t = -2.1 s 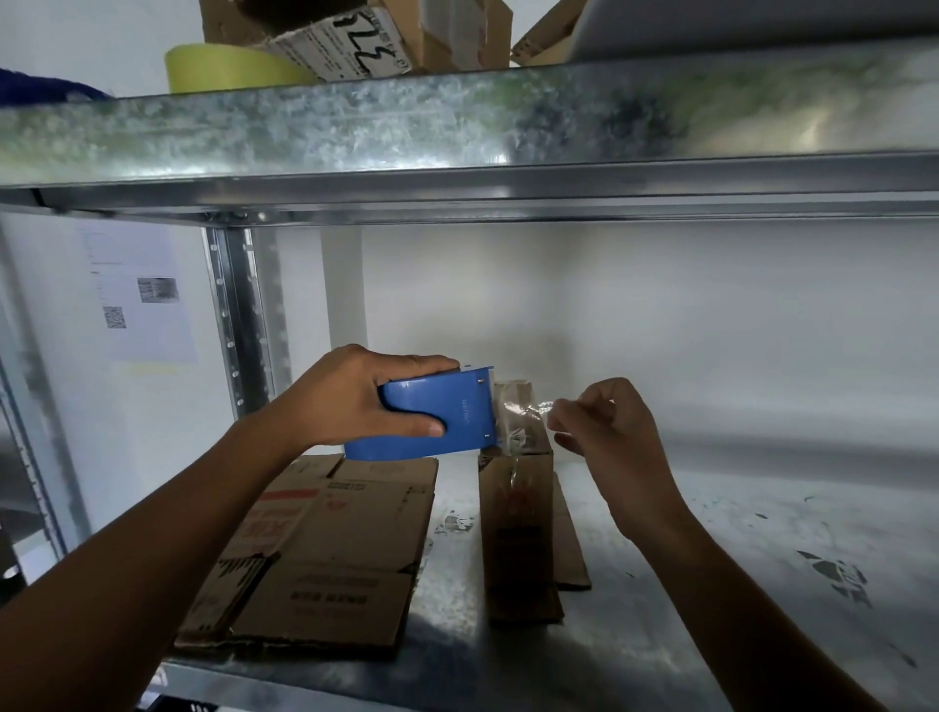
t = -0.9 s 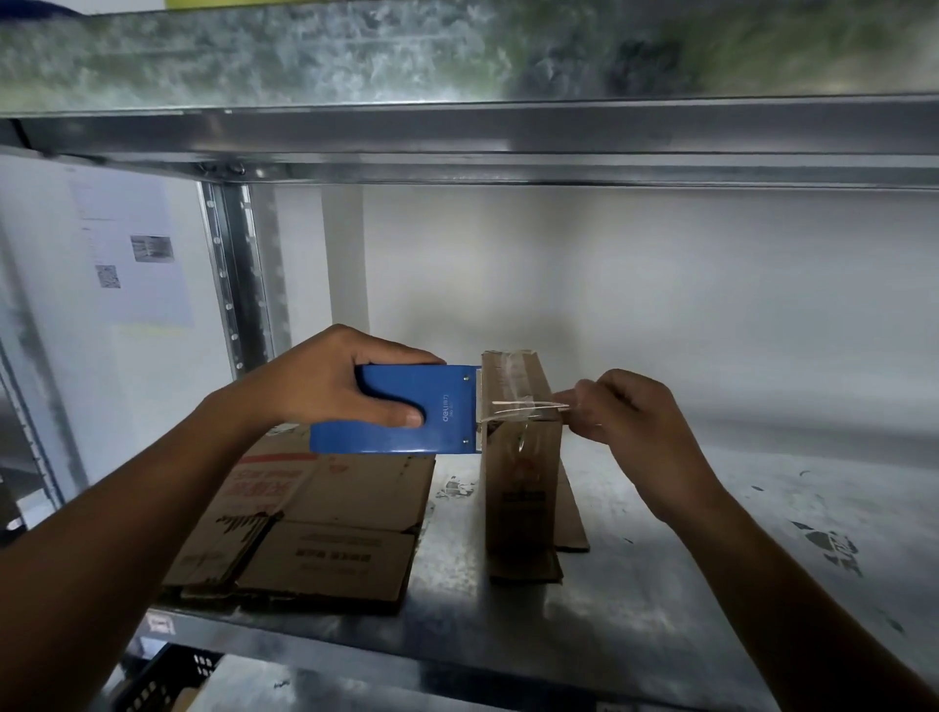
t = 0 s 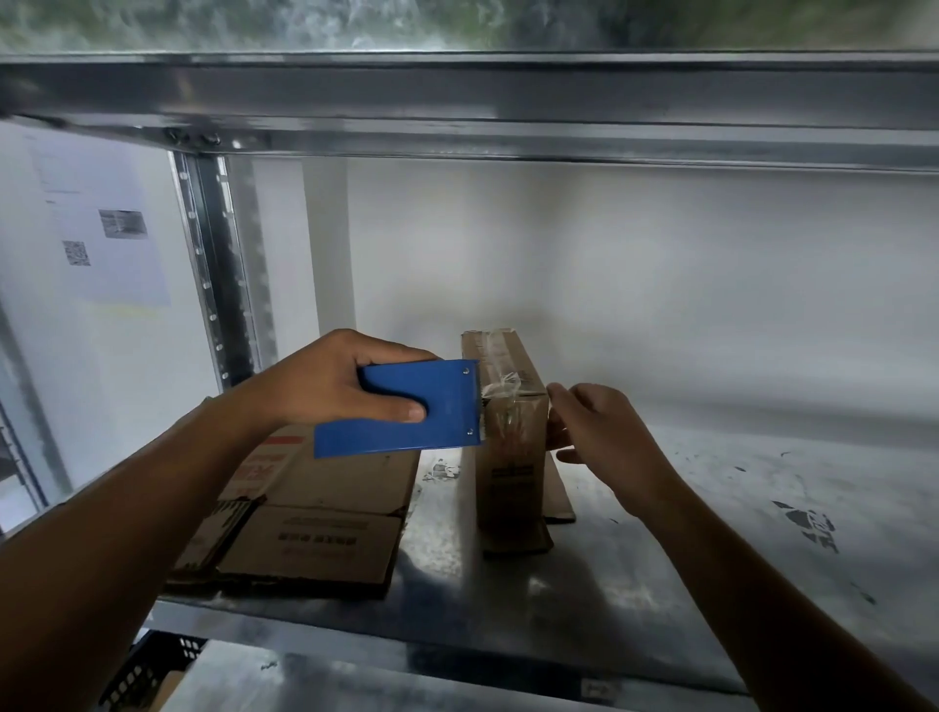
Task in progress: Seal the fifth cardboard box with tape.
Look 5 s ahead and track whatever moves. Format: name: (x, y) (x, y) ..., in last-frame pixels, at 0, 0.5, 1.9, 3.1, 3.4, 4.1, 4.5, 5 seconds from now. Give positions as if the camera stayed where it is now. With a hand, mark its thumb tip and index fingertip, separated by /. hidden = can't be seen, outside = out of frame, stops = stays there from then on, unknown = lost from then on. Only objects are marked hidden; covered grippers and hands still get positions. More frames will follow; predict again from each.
blue tape dispenser: (403, 407) (405, 409) (417, 402) (388, 403) (461, 436) (518, 478) (521, 478) (574, 501)
small narrow cardboard box: (509, 443) (509, 436) (514, 440) (540, 434) (575, 436) (622, 455) stops
left hand: (421, 409)/(447, 357) (423, 408)/(448, 357) (427, 401)/(449, 343) (417, 399)/(392, 369) (467, 422)/(454, 381) (519, 455)/(498, 410) (522, 450)/(493, 425) (640, 341)/(629, 314)
right hand: (553, 385)/(547, 421) (554, 393)/(570, 404) (504, 411)/(498, 376) (528, 399)/(523, 387) (568, 390)/(561, 361) (610, 419)/(592, 378) (609, 424)/(588, 381) (651, 403)/(624, 363)

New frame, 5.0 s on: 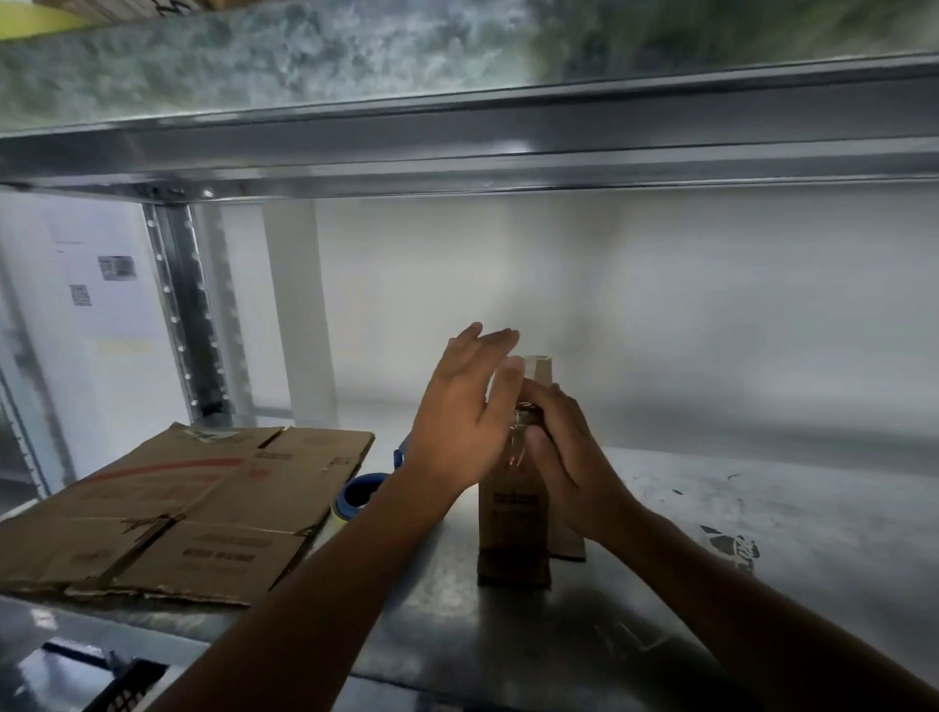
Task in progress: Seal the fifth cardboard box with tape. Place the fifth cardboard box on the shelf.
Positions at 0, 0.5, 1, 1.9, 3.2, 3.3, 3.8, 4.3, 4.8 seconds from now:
small narrow cardboard box: (516, 473) (518, 466) (506, 462) (531, 489) (556, 438) (572, 437) (591, 443) (581, 472) (580, 474)
left hand: (508, 360)/(513, 334) (496, 383)/(501, 369) (476, 312)/(489, 332) (524, 382)/(533, 388) (499, 390)/(500, 366) (509, 396)/(523, 385) (542, 321)/(560, 357) (530, 375)/(522, 339) (576, 396)/(546, 379)
right hand: (531, 421)/(516, 383) (541, 410)/(558, 365) (562, 338)/(565, 327) (554, 374)/(546, 361) (619, 414)/(646, 362) (628, 407)/(623, 372) (595, 351)/(573, 367) (567, 403)/(548, 357) (612, 410)/(607, 385)

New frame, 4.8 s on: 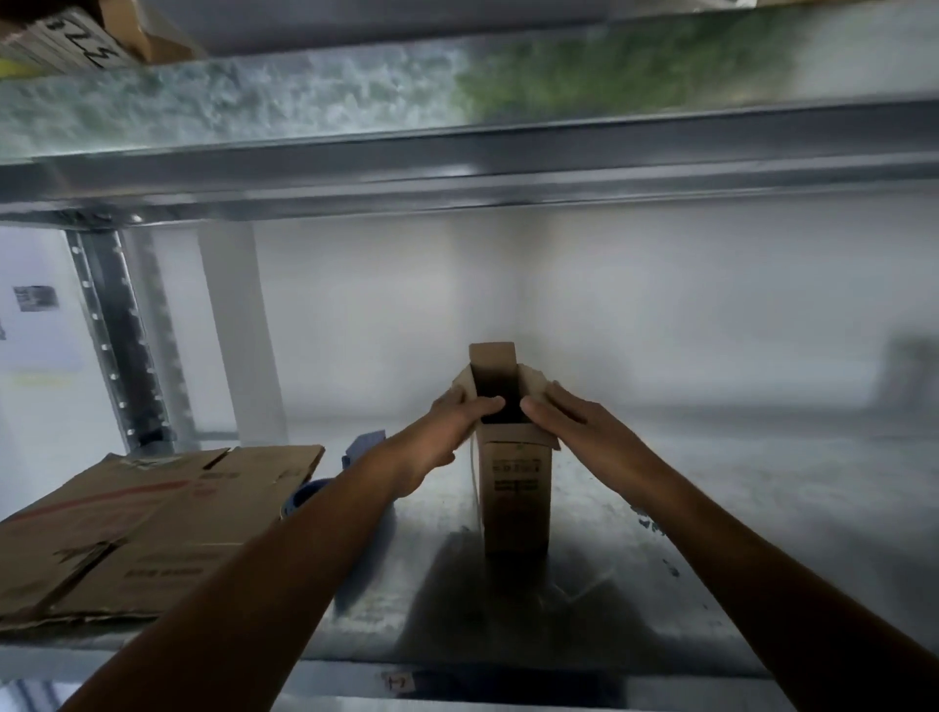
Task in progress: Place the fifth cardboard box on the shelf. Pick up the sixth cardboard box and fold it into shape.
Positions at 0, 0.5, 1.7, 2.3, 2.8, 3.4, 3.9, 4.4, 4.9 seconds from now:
small narrow cardboard box: (511, 458) (508, 462) (871, 603) outside outside outside outside hidden hidden
left hand: (502, 388)/(479, 378) (500, 403)/(491, 414) (758, 480)/(774, 470) outside outside outside outside (696, 574)/(617, 506) outside
right hand: (527, 394)/(531, 377) (528, 416)/(520, 396) outside outside outside outside outside (822, 573)/(732, 467) outside

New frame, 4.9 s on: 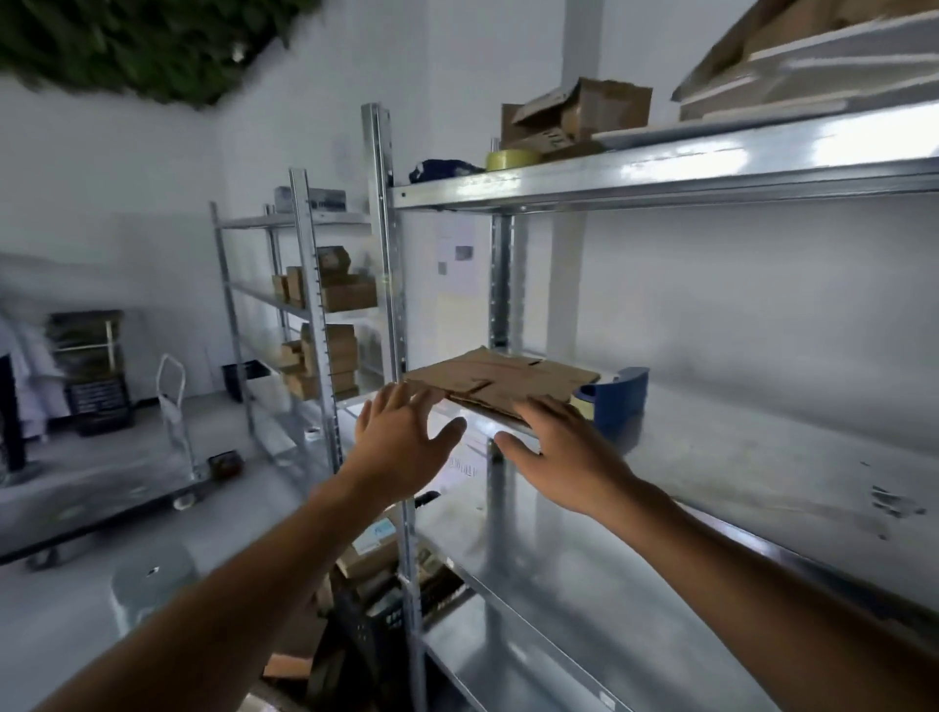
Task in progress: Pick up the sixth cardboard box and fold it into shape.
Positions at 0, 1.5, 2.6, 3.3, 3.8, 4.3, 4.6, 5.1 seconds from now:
larger cardboard box with red stripe and red lettering: (499, 380) (491, 371) (500, 330) (676, 325) (783, 347) (781, 362) (781, 377) (775, 380)
left hand: (459, 417)/(439, 387) (464, 351)/(448, 355) (483, 288)/(493, 308) (638, 260)/(653, 278) (731, 277)/(723, 264) (729, 267)/(730, 290) (726, 290)/(725, 283) (725, 299)/(735, 255)
right hand: (500, 432)/(508, 412) (526, 360)/(546, 355) (537, 275)/(546, 298) (754, 268)/(746, 290) (849, 332)/(886, 282) (904, 286)/(893, 294) (903, 291)/(908, 304) (881, 306)/(933, 257)

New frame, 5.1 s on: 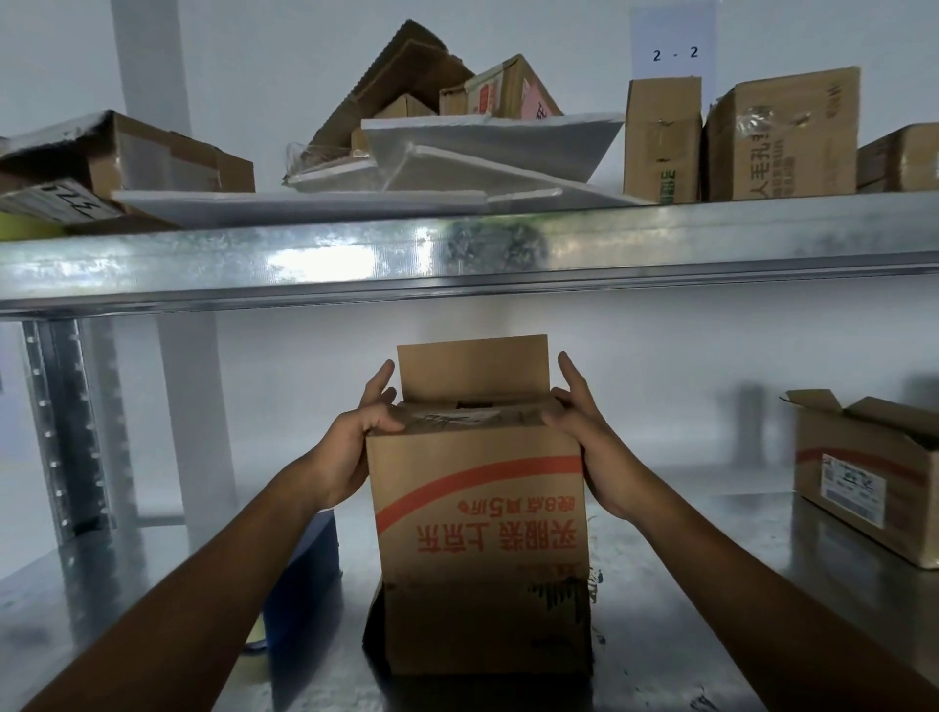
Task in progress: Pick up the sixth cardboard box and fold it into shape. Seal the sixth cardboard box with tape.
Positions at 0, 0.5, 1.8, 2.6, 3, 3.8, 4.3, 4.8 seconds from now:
blue tape dispenser: (298, 584) (298, 584) (298, 584) (303, 573) (303, 575) (371, 443) (389, 454) (411, 450)
larger cardboard box with red stripe and red lettering: (478, 506) (459, 506) (476, 567) (468, 559) stops
left hand: (404, 420)/(399, 361) (395, 415)/(386, 371) (459, 473)/(458, 456) (339, 565)/(304, 519) (313, 575)/(300, 527) (366, 460)/(371, 384) (382, 463)/(415, 412) (422, 474)/(429, 405)
right hand: (541, 407)/(556, 353) (523, 416)/(536, 366) (531, 460)/(512, 463) (431, 512)/(454, 477) (424, 516)/(450, 470) (463, 453)/(473, 427) (481, 458)/(474, 429) (483, 443)/(476, 413)

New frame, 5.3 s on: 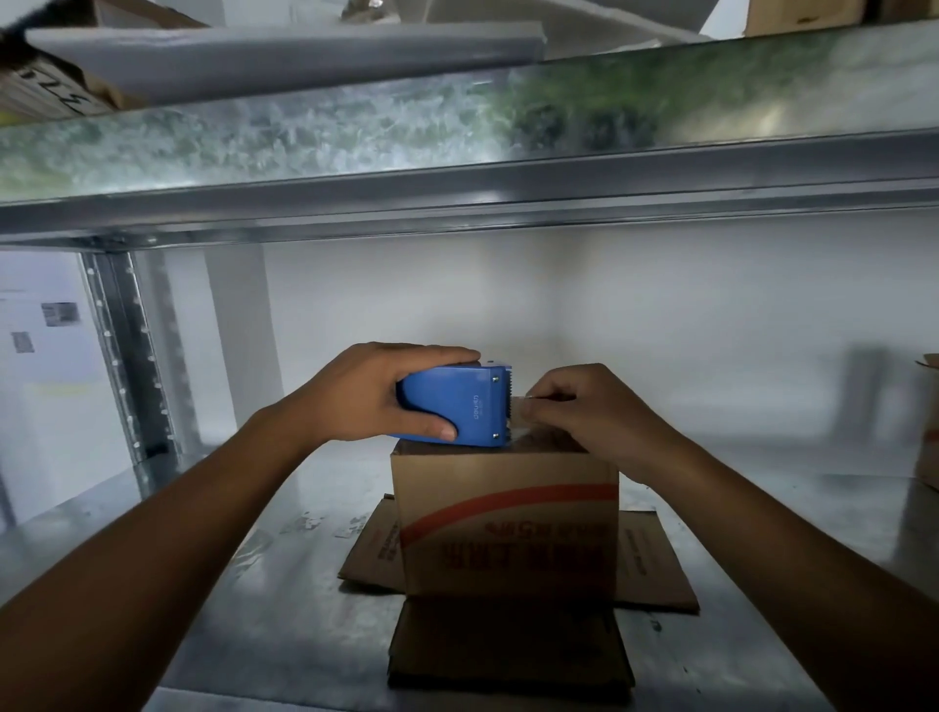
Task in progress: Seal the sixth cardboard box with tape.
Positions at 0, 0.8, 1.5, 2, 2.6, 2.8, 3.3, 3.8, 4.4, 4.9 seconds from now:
blue tape dispenser: (448, 405) (455, 412) (466, 411) (465, 411) (469, 409) (466, 405) (399, 377) (310, 374) (297, 414) (289, 416)
larger cardboard box with red stripe and red lettering: (506, 518) (506, 518) (506, 518) (506, 518) (506, 518) (506, 518) (508, 515) (500, 508) (479, 510) (449, 516)
left hand: (454, 429)/(473, 353) (467, 426)/(478, 357) (470, 423)/(483, 355) (476, 422)/(483, 354) (470, 424)/(481, 354) (473, 414)/(482, 349) (425, 366)/(432, 355) (359, 353)/(362, 362) (362, 388)/(371, 397) (358, 391)/(372, 395)
right hand: (524, 402)/(521, 410) (616, 390)/(607, 408) (611, 416)/(610, 428) (606, 417)/(581, 441) (616, 380)/(603, 355) (532, 423)/(527, 388) (534, 432)/(523, 406) (526, 434)/(521, 410) (471, 418)/(462, 421) (390, 433)/(419, 405)

